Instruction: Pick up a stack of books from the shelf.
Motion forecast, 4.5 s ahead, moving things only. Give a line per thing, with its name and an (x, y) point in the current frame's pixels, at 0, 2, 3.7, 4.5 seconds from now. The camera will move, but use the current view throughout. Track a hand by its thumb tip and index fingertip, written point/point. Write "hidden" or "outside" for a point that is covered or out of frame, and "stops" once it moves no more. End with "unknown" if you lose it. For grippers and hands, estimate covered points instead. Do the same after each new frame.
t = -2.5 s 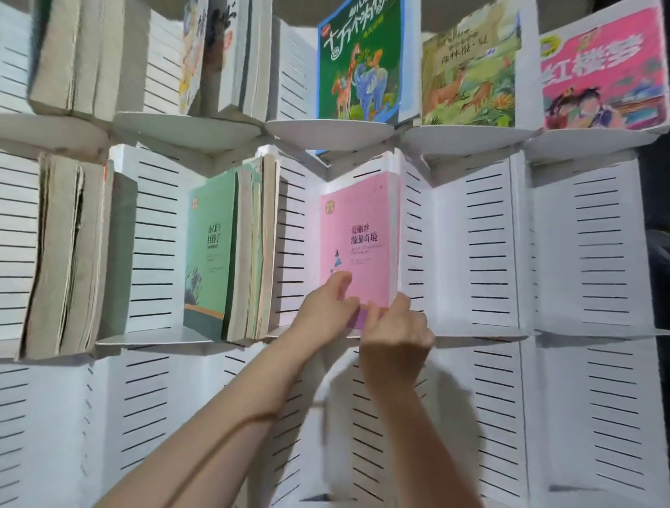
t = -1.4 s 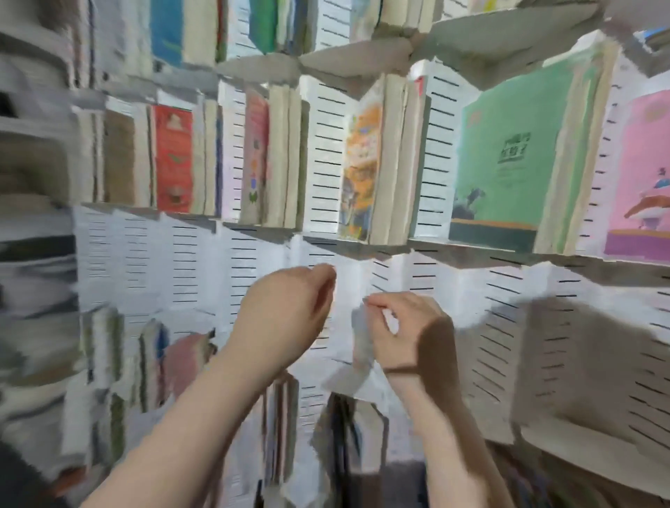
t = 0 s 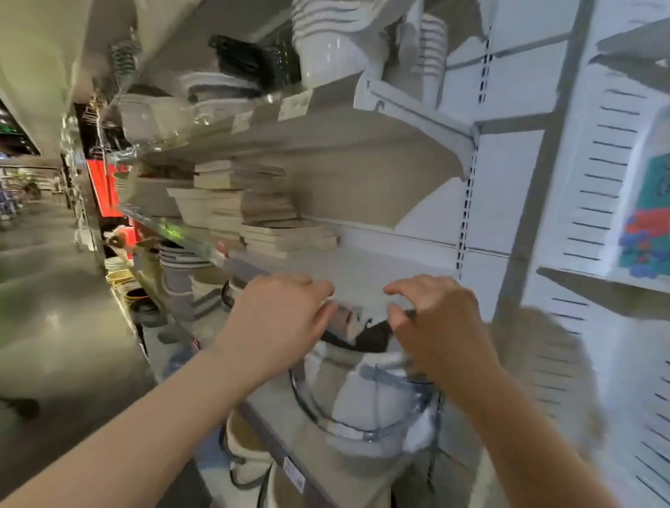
tan Peter Pan book: (290, 228) (250, 211) hidden hidden
white Literature of Classic book: (291, 239) (259, 231) hidden hidden
red 200-word composition book: (291, 247) (238, 225) hidden hidden
yellow Water Margin book with tiger: (291, 255) (235, 230) hidden hidden
left hand: (335, 302)/(318, 305) (254, 246)/(268, 217) unknown
right hand: (391, 305)/(380, 295) (279, 222)/(282, 228) unknown

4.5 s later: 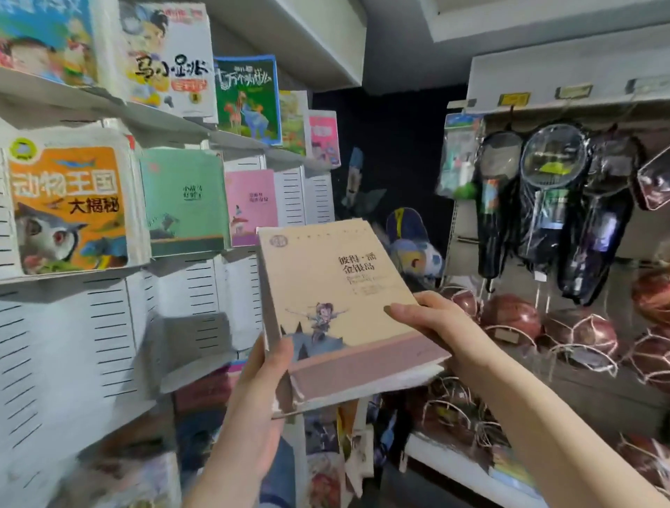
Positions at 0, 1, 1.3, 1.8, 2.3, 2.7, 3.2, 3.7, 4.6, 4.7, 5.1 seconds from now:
tan Peter Pan book: (340, 304) (303, 194) (289, 194) (269, 206) (294, 193) (294, 193) (294, 193) (294, 193) hidden hidden hidden
white Literature of Classic book: (366, 390) (311, 254) (312, 256) (305, 265) (298, 263) (292, 249) (280, 242) (286, 199) (258, 200) stops
red 200-word composition book: hidden hidden hidden hidden hidden hidden hidden (264, 241) (260, 243) (264, 243) (293, 240)
yellow Water Margin book with tiger: hidden hidden hidden hidden hidden hidden (236, 223) (230, 223) (221, 225) (225, 224) (262, 222)
left hand: (298, 342)/(301, 330) (303, 269)/(296, 264) (308, 274)/(297, 271) (288, 277)/(284, 275) (295, 277)/(287, 271) (270, 244)/(271, 251) (257, 240)/(282, 241) (248, 241)/(253, 244) (251, 249)/(240, 242) (255, 249)/(245, 242) (286, 242)/(280, 242)
right hand: (387, 313)/(383, 307) (303, 200)/(313, 196) (289, 204)/(296, 200) (272, 222)/(280, 220) (308, 254)/(291, 266) (306, 242)/(303, 243) (288, 236)/(285, 239) (303, 202)/(305, 202) (263, 223)/(281, 205) (264, 225)/(278, 205) (300, 235)/(291, 238)

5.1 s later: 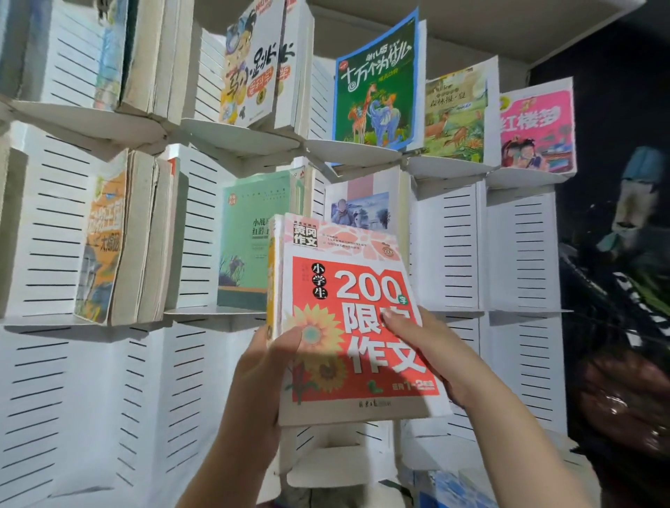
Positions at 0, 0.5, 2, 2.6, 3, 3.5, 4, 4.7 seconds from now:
red 200-word composition book: (356, 323) (491, 311) (473, 253) (508, 236) (508, 236) (508, 236) hidden hidden
yellow Water Margin book with tiger: (273, 278) (459, 275) (452, 274) (490, 267) (510, 272) (513, 249) (483, 250) (473, 253)
left hand: (319, 326)/(322, 321) (462, 315)/(445, 306) (417, 297)/(414, 284) (454, 288)/(442, 272) (474, 283)/(448, 277) (487, 305)/(475, 279) (495, 326)/(472, 294) (377, 407)/(347, 387)
right hand: (379, 312)/(374, 312) (526, 346)/(502, 329) (491, 289)/(493, 286) (517, 294)/(519, 279) (500, 306)/(503, 302) (500, 287)/(517, 283) (473, 290)/(496, 276) (446, 406)/(430, 395)

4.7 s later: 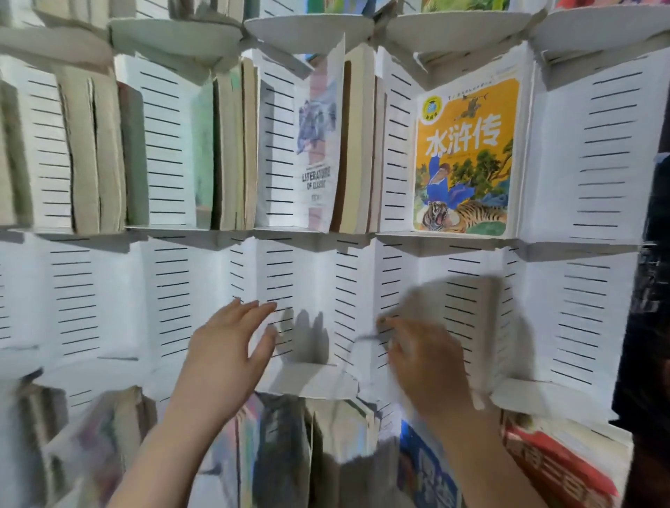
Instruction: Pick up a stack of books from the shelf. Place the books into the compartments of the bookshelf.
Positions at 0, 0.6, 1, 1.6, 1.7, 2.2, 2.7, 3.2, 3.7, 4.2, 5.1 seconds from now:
left hand: (273, 328)/(271, 306) outside outside outside outside outside outside outside outside outside outside
right hand: (398, 341)/(388, 328) outside outside outside outside outside outside outside outside outside outside

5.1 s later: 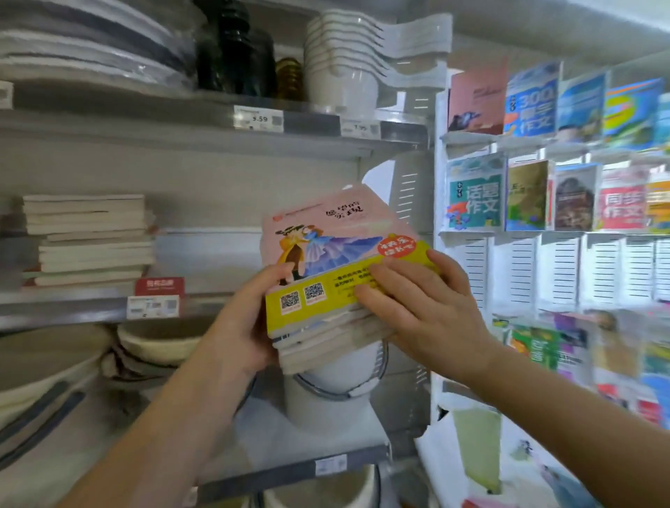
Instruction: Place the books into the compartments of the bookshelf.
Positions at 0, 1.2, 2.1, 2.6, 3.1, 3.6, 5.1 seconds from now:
pink and yellow fairy-tale book: (343, 262) outside outside outside outside outside outside
white Three Character Classic book with blue clouds: (330, 330) outside outside outside outside outside outside
blue and white beginner composition book: (333, 353) hidden hidden outside outside outside outside
left hand: (304, 275)/(320, 278) outside outside outside outside outside outside
right hand: (371, 289)/(363, 276) outside outside outside outside outside outside

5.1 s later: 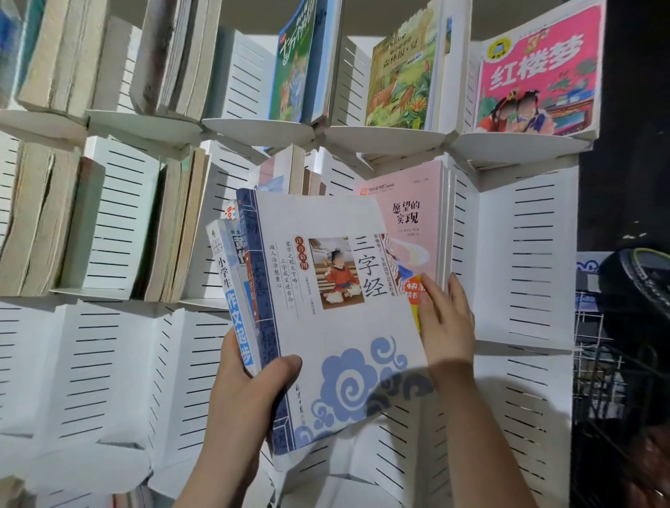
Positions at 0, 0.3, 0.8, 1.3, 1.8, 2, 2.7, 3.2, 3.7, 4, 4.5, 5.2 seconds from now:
pink and yellow fairy-tale book: (410, 230) (421, 176) stops
white Three Character Classic book with blue clouds: (330, 314) (356, 319) (472, 327) (536, 312) (527, 273) (590, 275) (604, 261) (582, 264) outside stops
small blue cartoon riddle book: (247, 278) (253, 272) (309, 300) (370, 330) (436, 363) (448, 330) (466, 336) (485, 332) (502, 325) (615, 278) (551, 282) (576, 288)
blue and white beginner composition book: (230, 293) (241, 297) (325, 285) (367, 268) (368, 289) (358, 293) (370, 291) (379, 287) (437, 325) (451, 330) (456, 325) (455, 342)
left hand: (293, 362)/(277, 318) (310, 374)/(300, 325) (385, 356)/(362, 304) (421, 315)/(394, 284) (396, 316)/(391, 296) (396, 319)/(379, 297) (405, 324)/(382, 303) (412, 317)/(397, 303) (439, 339)/(412, 304) (426, 327)/(402, 302) (437, 326)/(404, 305) (427, 335)/(413, 318)
right hand: (424, 292)/(424, 271) (421, 342)/(412, 315) (476, 354)/(462, 338) (521, 339)/(513, 341) (549, 328)/(534, 330) (618, 328)/(606, 323) (617, 306)/(612, 305) (614, 298)/outside (527, 354)/(541, 357) (622, 313)/(632, 312) (577, 318)/(613, 294) (498, 365)/(497, 328)

